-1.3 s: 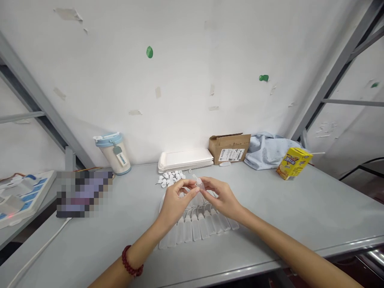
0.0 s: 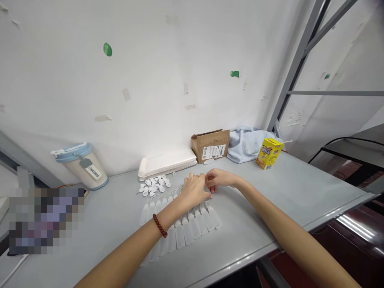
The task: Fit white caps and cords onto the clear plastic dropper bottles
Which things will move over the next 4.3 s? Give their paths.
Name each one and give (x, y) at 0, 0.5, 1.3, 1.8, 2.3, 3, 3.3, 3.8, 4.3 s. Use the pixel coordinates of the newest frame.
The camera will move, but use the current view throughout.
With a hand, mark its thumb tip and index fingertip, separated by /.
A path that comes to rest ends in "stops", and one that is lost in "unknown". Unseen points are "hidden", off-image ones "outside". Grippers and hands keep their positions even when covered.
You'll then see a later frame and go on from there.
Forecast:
clear plastic dropper bottle: (209, 162) (209, 162) (211, 162) (210, 163) (204, 165) (181, 186) (181, 188) stops
thin white cord: hidden hidden (176, 171) (170, 170) (157, 186) (170, 192) stops
left hand: (211, 196)/(207, 186) (193, 180)/(192, 175) (171, 179)/(179, 177) (163, 180)/(173, 172) (156, 187)/(163, 181) (169, 193)/(176, 189) (170, 192)/(175, 190) (172, 190)/(172, 189) (173, 190)/(176, 187)
right hand: (207, 186)/(207, 188) (205, 188)/(204, 190) (214, 167)/(208, 162) (213, 168)/(209, 166) (209, 169)/(205, 168) (183, 189)/(175, 183) (182, 191)/(175, 185) (181, 194)/(174, 187) (182, 195)/(171, 185)

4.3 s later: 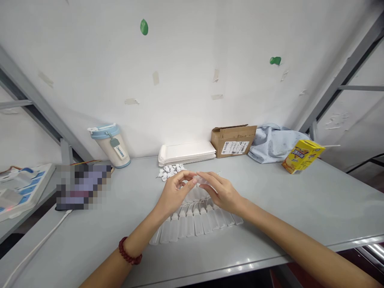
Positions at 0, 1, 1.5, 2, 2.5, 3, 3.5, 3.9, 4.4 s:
clear plastic dropper bottle: (202, 179) (208, 174) (207, 175) (206, 176) (207, 176) (208, 173) (206, 176) (203, 179) (203, 179)
thin white cord: (192, 179) (197, 170) (195, 173) (194, 173) (195, 173) (197, 174) hidden hidden hidden
small white cap: hidden hidden hidden (177, 171) (191, 168) (196, 169) (194, 170) (191, 172) (192, 173)
left hand: (196, 179)/(198, 177) (169, 173)/(173, 172) (174, 177)/(182, 174) (174, 178)/(184, 172) (187, 174)/(192, 163) (193, 175)/(197, 163) (193, 176)/(194, 160) (193, 174)/(195, 162) (192, 174)/(191, 165)
right hand: (204, 185)/(196, 174) (209, 176)/(201, 169) (208, 178)/(200, 172) (207, 178)/(199, 172) (207, 178)/(199, 171) (210, 175)/(202, 168) (208, 178)/(200, 173) (206, 182)/(198, 178) (205, 183)/(197, 178)

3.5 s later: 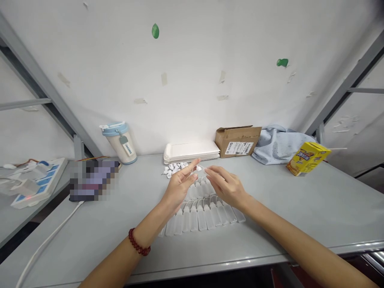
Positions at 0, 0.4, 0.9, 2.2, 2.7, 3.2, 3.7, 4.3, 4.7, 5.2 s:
small white cap: (199, 168) (196, 170) (197, 171) (199, 174) (200, 175) (201, 175) (201, 177) stops
left hand: (198, 173)/(199, 159) (198, 171)/(200, 160) (197, 171)/(196, 163) (198, 172)/(199, 172) (200, 175)/(197, 169) (200, 175)/(199, 171) (201, 174)/(200, 171) (201, 173)/(203, 180) (204, 176)/(204, 180) (203, 175)/(202, 188)
right hand: (212, 176)/(205, 171) (210, 180)/(203, 176) (209, 181)/(202, 176) (210, 180)/(203, 175) (209, 180)/(206, 174) (210, 181)/(205, 178) (209, 182)/(205, 179) (210, 182)/(205, 181) (210, 182)/(205, 181) (208, 182)/(208, 177)

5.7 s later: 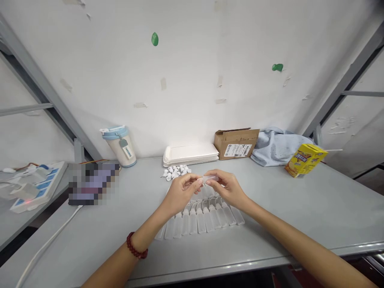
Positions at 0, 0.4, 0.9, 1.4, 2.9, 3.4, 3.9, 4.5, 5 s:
clear plastic dropper bottle: hidden hidden hidden hidden (226, 186) (226, 186) (226, 185) (221, 173) (209, 182)
clear plastic dropper bottle: (209, 179) (208, 179) (208, 178) (207, 181) (219, 164) stops
thin white cord: hidden hidden hidden hidden (219, 176) (219, 176) (219, 176) (213, 173) (200, 179)
thin white cord: hidden (194, 185) hidden hidden (209, 163) (208, 165) (207, 165) hidden hidden
small white cap: (202, 181) (201, 182) (201, 181) (199, 183) (213, 164) stops
small white cap: hidden hidden hidden hidden hidden hidden (177, 170) (190, 178) (196, 178)
left hand: (203, 181)/(205, 182) (203, 184)/(202, 190) (203, 181)/(203, 192) (203, 179)/(199, 193) (173, 178)/(174, 181) (171, 177)/(173, 178) (177, 172)/(179, 171) (195, 179)/(195, 177) (200, 179)/(197, 177)
right hand: (207, 179)/(204, 179) (208, 177)/(206, 183) (208, 176)/(208, 183) (208, 179)/(204, 183) (221, 166)/(216, 162) (221, 168)/(222, 170) (225, 184)/(235, 187) (216, 172)/(221, 174) (204, 184)/(209, 181)

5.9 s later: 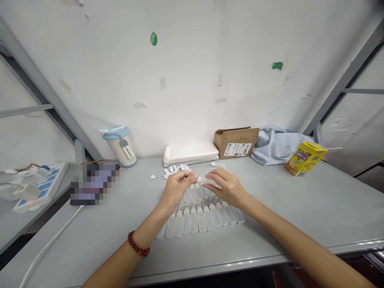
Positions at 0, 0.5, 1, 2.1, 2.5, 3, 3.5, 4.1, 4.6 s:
left hand: (199, 176)/(198, 177) (202, 179)/(203, 182) (202, 179)/(200, 189) (203, 183)/(206, 183) (200, 177)/(198, 190) (201, 180)/(202, 186) (201, 177)/(201, 190) (204, 186)/(205, 189) (201, 176)/(201, 191)
right hand: (205, 184)/(206, 180) (206, 184)/(206, 179) (206, 183)/(205, 180) (207, 175)/(206, 183) (205, 180)/(206, 179) (208, 176)/(207, 180) (209, 174)/(209, 182) (210, 174)/(225, 185) (208, 177)/(206, 182)

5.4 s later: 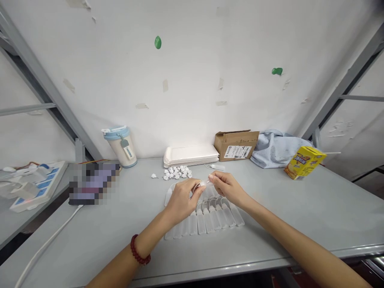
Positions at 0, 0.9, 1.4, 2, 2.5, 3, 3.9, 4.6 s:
clear plastic dropper bottle: (212, 181) (219, 167) stops
clear plastic dropper bottle: hidden (222, 189) (222, 189) (222, 189) (222, 188) (215, 178) (209, 187) (209, 187)
thin white cord: (197, 186) (208, 168) stops
small white cap: (204, 184) (213, 167) stops
small white cap: (154, 176) hidden hidden (165, 172) (183, 177) (196, 181) (200, 183) (201, 184)
left hand: (203, 186)/(203, 193) (158, 177)/(165, 173) (157, 180)/(162, 178) (165, 174)/(166, 170) (185, 179)/(188, 176) (199, 182)/(197, 180) stops
right hand: (209, 175)/(216, 186) (220, 168)/(217, 165) (222, 169)/(217, 166) (223, 173)/(223, 177) (221, 187)/(233, 188) (213, 180)/(217, 181) (206, 189)/(207, 186) (205, 185)/(201, 189)

